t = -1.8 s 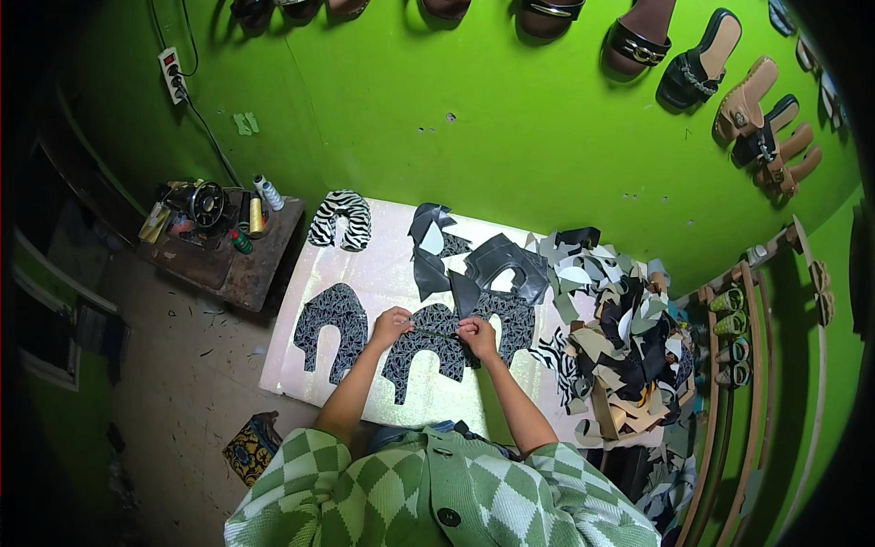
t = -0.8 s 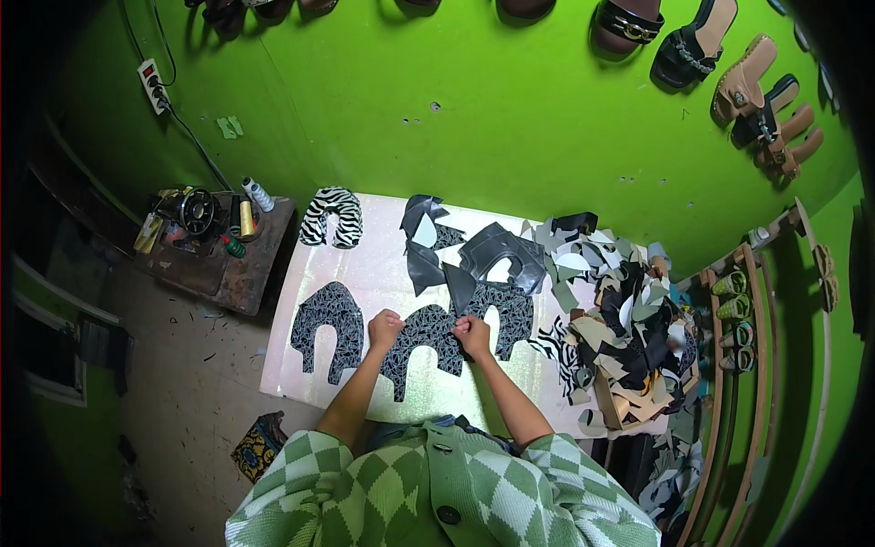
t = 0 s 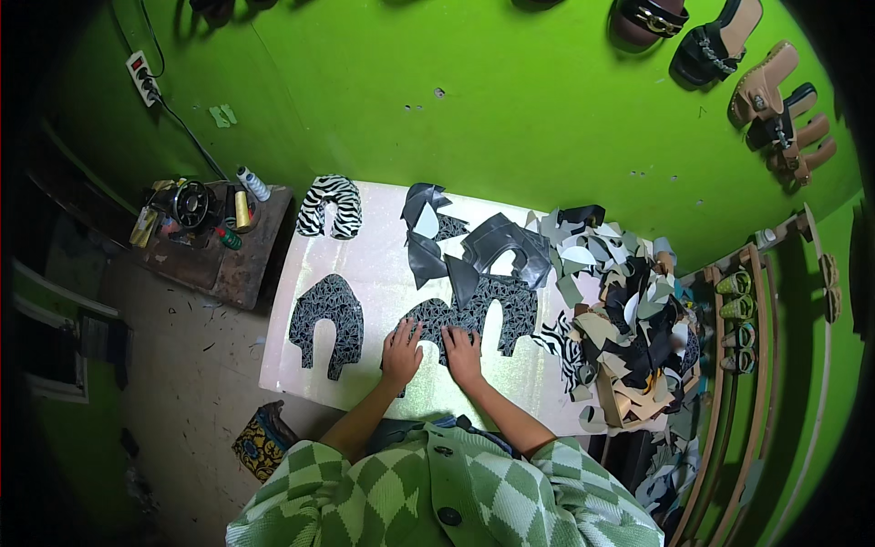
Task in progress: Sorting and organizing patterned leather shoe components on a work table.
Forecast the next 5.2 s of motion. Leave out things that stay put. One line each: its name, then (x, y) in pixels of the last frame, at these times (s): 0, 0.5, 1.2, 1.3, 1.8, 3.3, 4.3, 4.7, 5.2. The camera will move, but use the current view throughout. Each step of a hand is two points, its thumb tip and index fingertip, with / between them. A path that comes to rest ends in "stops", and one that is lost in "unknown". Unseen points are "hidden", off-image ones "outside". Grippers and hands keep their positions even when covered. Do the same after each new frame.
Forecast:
black patterned toe cap piece: (432, 310) (432, 310) (432, 310) (432, 310) (432, 312) (408, 304) stops
left hand: (419, 347)/(420, 325) (426, 349)/(425, 324) (427, 349)/(426, 326) (427, 349)/(426, 324) (410, 318)/(402, 313) (386, 315)/(382, 312) (384, 316)/(384, 308) (399, 338)/(402, 317) (407, 343)/(409, 320)
right hand: (450, 346)/(446, 329) (448, 340)/(442, 326) (444, 343)/(443, 328) (444, 341)/(444, 328) (467, 321)/(469, 320) (439, 320)/(444, 317) (441, 315)/(440, 311) (432, 338)/(428, 319) (427, 338)/(419, 319)

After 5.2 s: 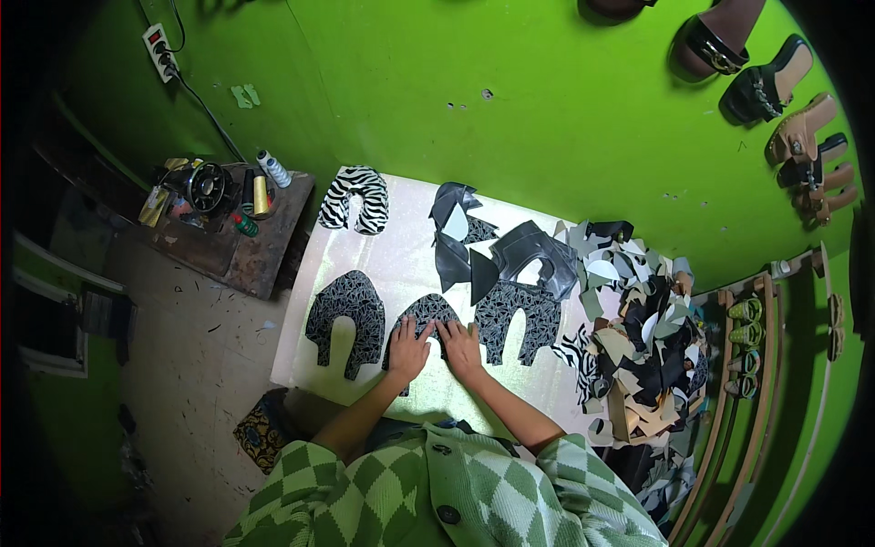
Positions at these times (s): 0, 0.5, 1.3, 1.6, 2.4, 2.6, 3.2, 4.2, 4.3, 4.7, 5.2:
black patterned toe cap piece: (431, 306) (431, 306) (436, 303) (419, 287) (360, 284) (363, 284) (360, 283) stops
black patterned U-shaped upper piece: (431, 330) (431, 330) (430, 325) (412, 314) (352, 308) (354, 307) (351, 307) stops
black patterned U-shaped upper piece: (521, 298) (521, 298) (521, 298) (521, 298) (521, 298) (521, 298) (521, 298) (522, 298) (523, 297) (526, 303) (451, 326)
left hand: (428, 344)/(432, 321) (418, 313)/(411, 303) (415, 314)/(405, 308) (394, 303)/(384, 299) (338, 298)/(326, 290) (338, 299)/(326, 290) (337, 297)/(320, 282) (486, 324)/(476, 307) (483, 324)/(475, 307) (476, 325)/(473, 317) (410, 347)/(403, 341)
right hand: (448, 340)/(442, 321) (460, 320)/(462, 311) (456, 318)/(471, 316) (441, 305)/(448, 306) (386, 304)/(398, 303) (386, 305)/(399, 303) (413, 306)/(421, 299) (539, 330)/(559, 318) (538, 328)/(559, 316) (545, 320)/(554, 314) (482, 343)/(489, 333)

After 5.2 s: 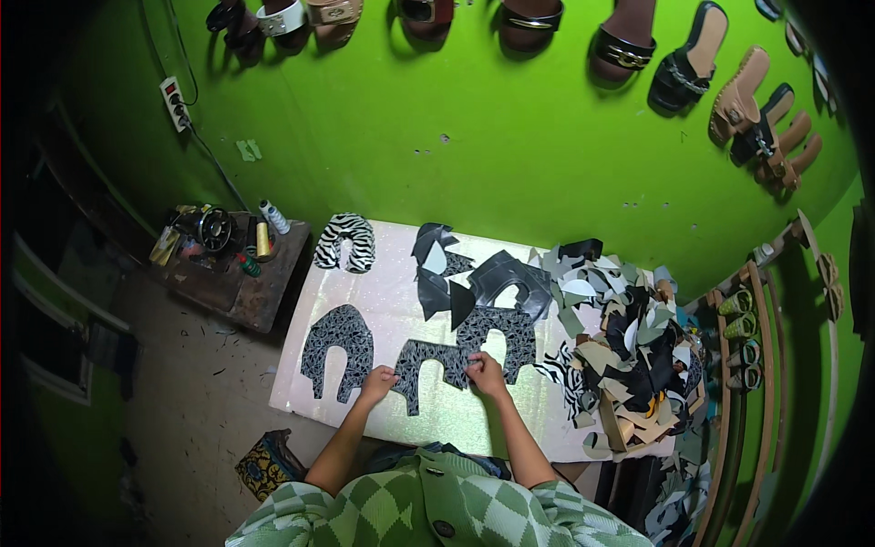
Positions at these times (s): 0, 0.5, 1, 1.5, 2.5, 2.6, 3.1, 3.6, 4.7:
black patterned toe cap piece: (458, 264) (458, 264) (453, 268) (436, 274) (435, 287) (432, 318) (437, 343) stops
left hand: (400, 377)/(394, 372) (396, 349)/(392, 343) (403, 340)/(402, 334) (410, 330)/(409, 323) (414, 331)/(403, 311) (417, 335)/(410, 321) (416, 348)/(413, 346) unknown
right hand: (466, 368)/(472, 359) (460, 301)/(461, 295) (445, 275)/(453, 266) (445, 277)/(445, 266) (449, 297)/(449, 288) (443, 325)/(442, 316) (455, 354)/(462, 351) (457, 354)/(465, 352) (450, 374)/(445, 357)

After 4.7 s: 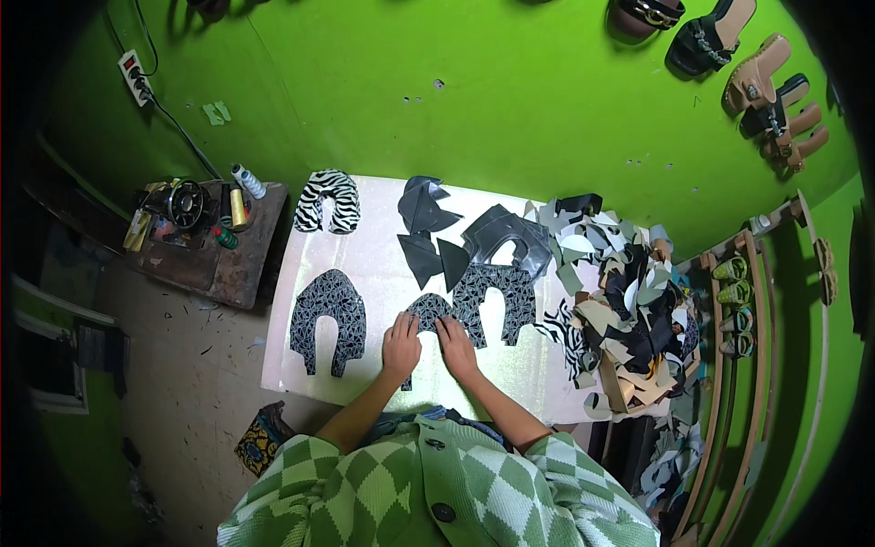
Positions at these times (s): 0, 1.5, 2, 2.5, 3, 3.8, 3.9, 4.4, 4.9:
black patterned U-shaped upper piece: (428, 325) (428, 325) (428, 325) (428, 325) (428, 325) (428, 323) (425, 324) (426, 319) (326, 309)
black patterned toe cap piece: (429, 306) (429, 306) (429, 306) (429, 306) (429, 306) (430, 304) (429, 306) (430, 299) (330, 286)
left hand: (416, 337)/(418, 318) (427, 341)/(424, 319) (434, 344)/(426, 320) (423, 344)/(427, 319) (429, 348)/(428, 320) (407, 315)/(393, 310) (406, 316)/(393, 312) (404, 305)/(398, 309) (315, 293)/(312, 292)
right hand: (446, 337)/(441, 319) (449, 339)/(447, 322) (443, 342)/(444, 327) (446, 337)/(445, 318) (438, 340)/(441, 322) (451, 318)/(463, 313) (450, 319)/(463, 314) (449, 310)/(459, 318) (360, 298)/(366, 304)

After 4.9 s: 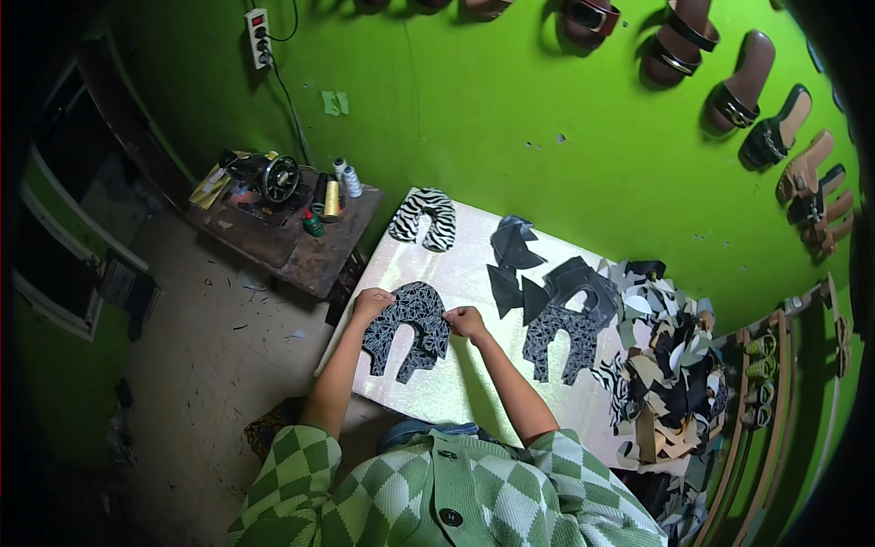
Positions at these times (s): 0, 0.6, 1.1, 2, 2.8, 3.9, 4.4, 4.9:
black patterned U-shaped upper piece: (563, 321) (563, 321) (563, 321) (566, 320) (565, 327) (569, 359) (582, 363) (632, 348)
left hand: (398, 299)/(394, 298) (395, 305)/(387, 300) (394, 304)/(385, 299) (434, 319)/(430, 309) (518, 348)/(513, 341) (504, 370)/(506, 355) (527, 377)/(537, 356) (603, 350)/(609, 336)
right hand: (442, 314)/(445, 321) (439, 318)/(447, 320) (440, 317)/(448, 318) (524, 345)/(532, 337) (561, 366)/(577, 358) (563, 398)/(574, 391) (563, 408)/(571, 393) (677, 358)/(688, 344)

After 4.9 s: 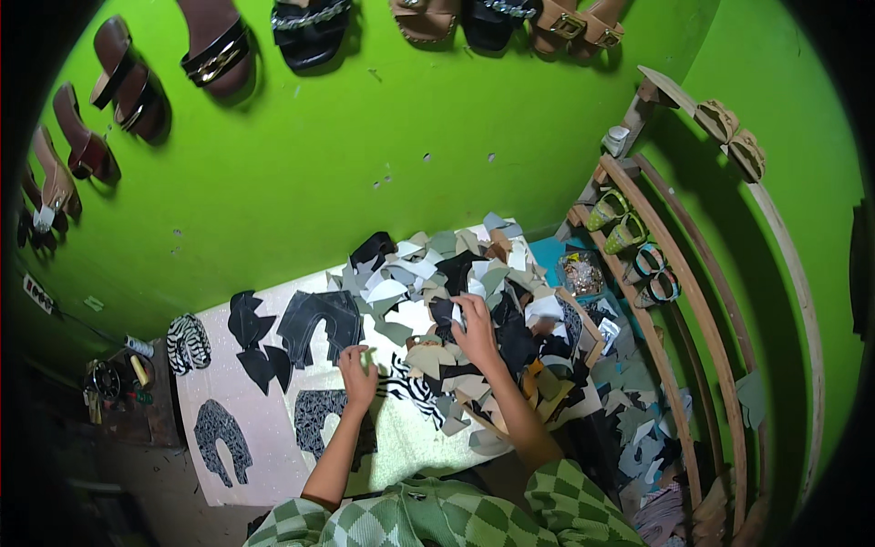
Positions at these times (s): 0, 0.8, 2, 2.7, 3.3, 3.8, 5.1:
bunch of grey-green leather scraps: (427, 273) (446, 253) (427, 263) (525, 262) (532, 270) (495, 240) (426, 266)
left hand: (370, 366)/(364, 349) (363, 340)/(354, 325) (351, 270)/(351, 254) (383, 315)/(393, 302) (436, 289)/(431, 276) (378, 253)/(363, 240) (376, 292)/(358, 289)
right hand: (454, 323)/(455, 301) (457, 259)/(460, 243) (453, 276)/(448, 250) (522, 269)/(531, 244) (539, 284)/(549, 244) (499, 242)/(506, 198) (449, 278)/(451, 243)

